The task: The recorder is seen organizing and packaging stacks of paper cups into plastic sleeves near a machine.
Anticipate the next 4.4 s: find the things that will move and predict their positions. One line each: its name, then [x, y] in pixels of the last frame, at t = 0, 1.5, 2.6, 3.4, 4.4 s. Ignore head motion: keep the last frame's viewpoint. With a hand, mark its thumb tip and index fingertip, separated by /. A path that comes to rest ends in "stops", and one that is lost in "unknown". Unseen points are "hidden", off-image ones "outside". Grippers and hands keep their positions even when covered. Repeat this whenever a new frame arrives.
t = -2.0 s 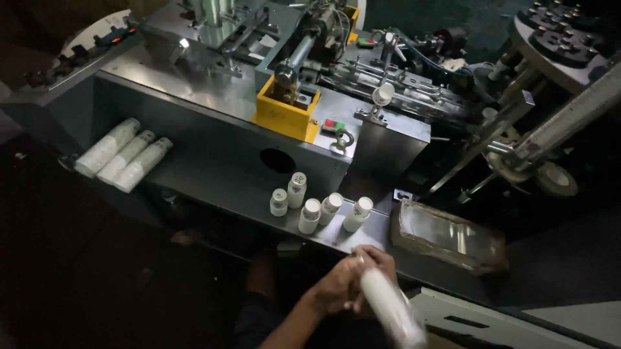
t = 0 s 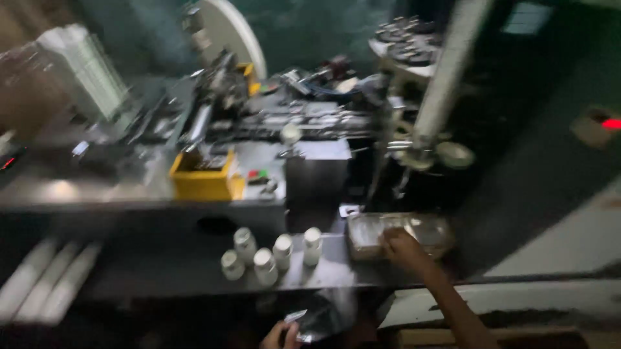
short paper cup stack: [312, 246] [313, 244] [376, 283] [415, 312] hidden
clear plastic sleeve: [320, 315] [313, 244] [367, 285] [414, 311] hidden
left hand: [297, 323]/[296, 322] [299, 245]/[301, 248] [352, 286]/[358, 286] outside/[340, 339] [292, 320]/[293, 324]
right hand: [386, 242]/[389, 242] [317, 231]/[314, 231] [334, 306]/[329, 293] [410, 319]/[405, 305] [301, 266]/[306, 237]

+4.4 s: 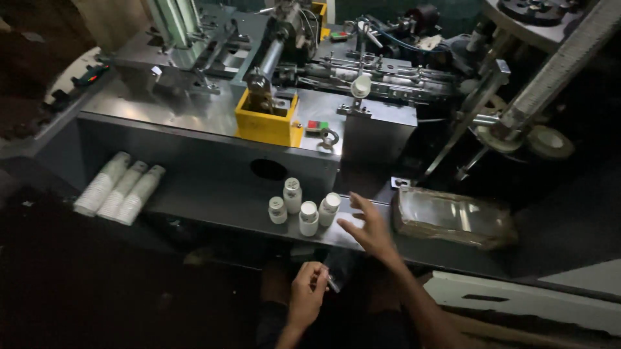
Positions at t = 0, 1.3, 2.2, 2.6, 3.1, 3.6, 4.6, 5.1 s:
short paper cup stack: [329, 209] [329, 209] [329, 209] [344, 223] [367, 268] [398, 288] hidden hidden
clear plastic sleeve: [335, 273] [347, 286] [361, 265] [346, 225] [371, 270] [397, 288] hidden hidden
clear plastic sleeve: hidden hidden hidden hidden hidden hidden [399, 237] [374, 254]
left hand: [326, 270]/[326, 273] [339, 271]/[338, 282] [343, 247]/[344, 253] [331, 221]/[327, 225] [344, 238]/[358, 244] [391, 285]/[391, 276] [395, 246]/[379, 206] unknown
right hand: [342, 222]/[352, 195] [361, 282]/[362, 270] [379, 243]/[374, 250] [353, 216]/[352, 218] [355, 240]/[351, 234] [392, 294]/[394, 273] [412, 261]/[409, 249] [393, 275]/[397, 256]

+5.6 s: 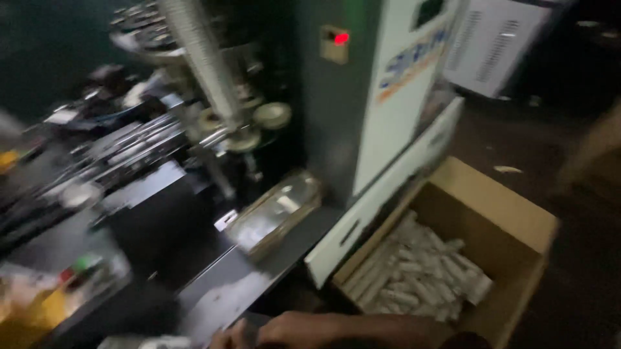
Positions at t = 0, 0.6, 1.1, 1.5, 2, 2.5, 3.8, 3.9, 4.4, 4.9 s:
short paper cup stack: [167, 343] outside [227, 298] [277, 327] hidden hidden hidden hidden hidden hidden
clear plastic sleeve: [252, 330] outside [214, 318] [267, 343] hidden hidden hidden hidden hidden hidden
white paper cup stack: hidden hidden hidden hidden hidden outside [250, 278] [240, 281] [186, 293] [190, 298]
left hand: [253, 337]/[255, 337] outside outside [226, 334]/[227, 331] outside [159, 337]/[125, 343] [267, 333]/[244, 326] [249, 338]/[219, 337] outside outside
right hand: outside/[269, 347] [156, 340]/[151, 346] [227, 313]/[220, 311] [236, 321]/[235, 337] [339, 284]/[326, 279] outside [228, 280]/[204, 285] [223, 334]/[213, 309] [173, 336]/[159, 317] [174, 340]/[154, 324]

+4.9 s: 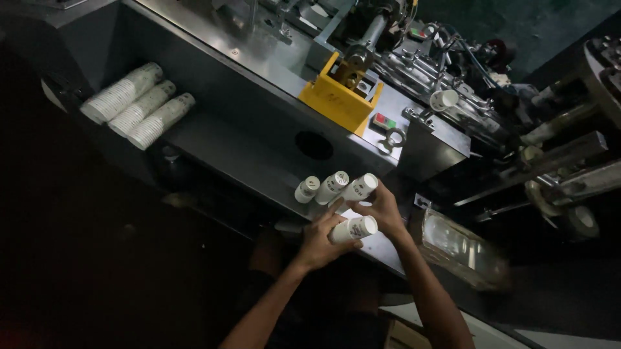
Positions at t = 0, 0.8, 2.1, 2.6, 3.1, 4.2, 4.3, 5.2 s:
short paper cup stack: hidden [391, 183] [366, 211] stops
short paper cup stack: [353, 230] [353, 227] [376, 240] [497, 103] [404, 219] [380, 224] stops
tall paper cup stack: outside outside outside outside outside outside outside [467, 268]
left hand: [362, 247]/[350, 228] [362, 245]/[350, 219] [377, 257]/[367, 224] [366, 264]/[355, 229] [349, 273]/[344, 249] [319, 271]/[320, 254] [322, 274]/[322, 258] [399, 318]/[398, 283]
right hand: [349, 203]/[355, 183] [371, 197]/[383, 179] [375, 251]/[383, 227] [467, 106]/[484, 97] [392, 228]/[399, 211] outside outside [550, 270]/[529, 249]

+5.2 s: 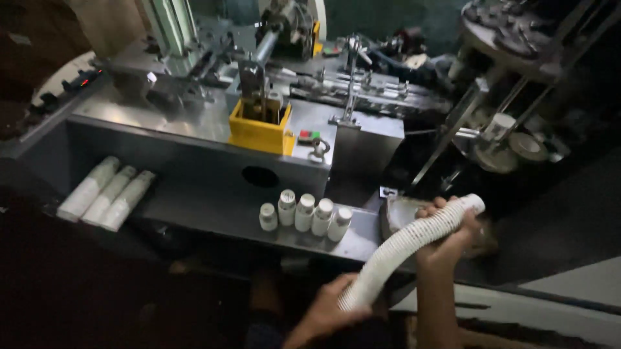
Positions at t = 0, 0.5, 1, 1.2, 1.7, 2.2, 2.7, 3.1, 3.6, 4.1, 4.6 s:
tall paper cup stack: [403, 242] [375, 221] [350, 207] [351, 206] [368, 224] [358, 232] [361, 230] [365, 228] [374, 260] [378, 249] [376, 249]
short paper cup stack: hidden hidden [344, 262] [345, 261] [343, 266] [355, 277] [362, 273] [364, 274] [359, 279] [355, 284] [358, 284]
left hand: [369, 312]/[362, 280] [347, 266]/[335, 260] [355, 278]/[340, 256] [355, 277]/[339, 256] [354, 280]/[338, 266] [363, 294]/[349, 272] [371, 291]/[357, 271] [373, 293]/[359, 269] [365, 283]/[354, 254] [366, 297]/[358, 275] [371, 299]/[362, 275]
right hand: [472, 218]/[453, 206] [352, 247]/[356, 229] [340, 236]/[343, 219] [340, 234]/[340, 220] [359, 244]/[364, 231] [354, 247]/[360, 229] [359, 242]/[365, 223] [357, 241]/[364, 224] [363, 285]/[364, 267] [374, 264]/[383, 241] [375, 260]/[386, 233]

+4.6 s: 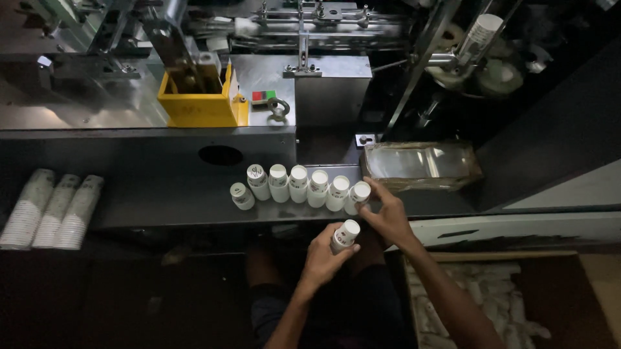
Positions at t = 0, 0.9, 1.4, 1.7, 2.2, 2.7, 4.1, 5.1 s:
short paper cup stack: [343, 236] [362, 234] [370, 237] [368, 241] [367, 242] [371, 242] [383, 230] hidden
left hand: [358, 247]/[347, 225] [350, 253]/[347, 218] [352, 247]/[354, 226] [353, 244]/[357, 226] [354, 244]/[354, 236] [363, 259]/[359, 228] [373, 267]/[351, 221] [303, 255]/[299, 237]
right hand: [358, 207]/[365, 177] [373, 243]/[372, 218] [365, 252]/[366, 222] [360, 257]/[364, 229] [364, 256]/[368, 228] [360, 260]/[365, 230] [373, 248]/[375, 221] outside

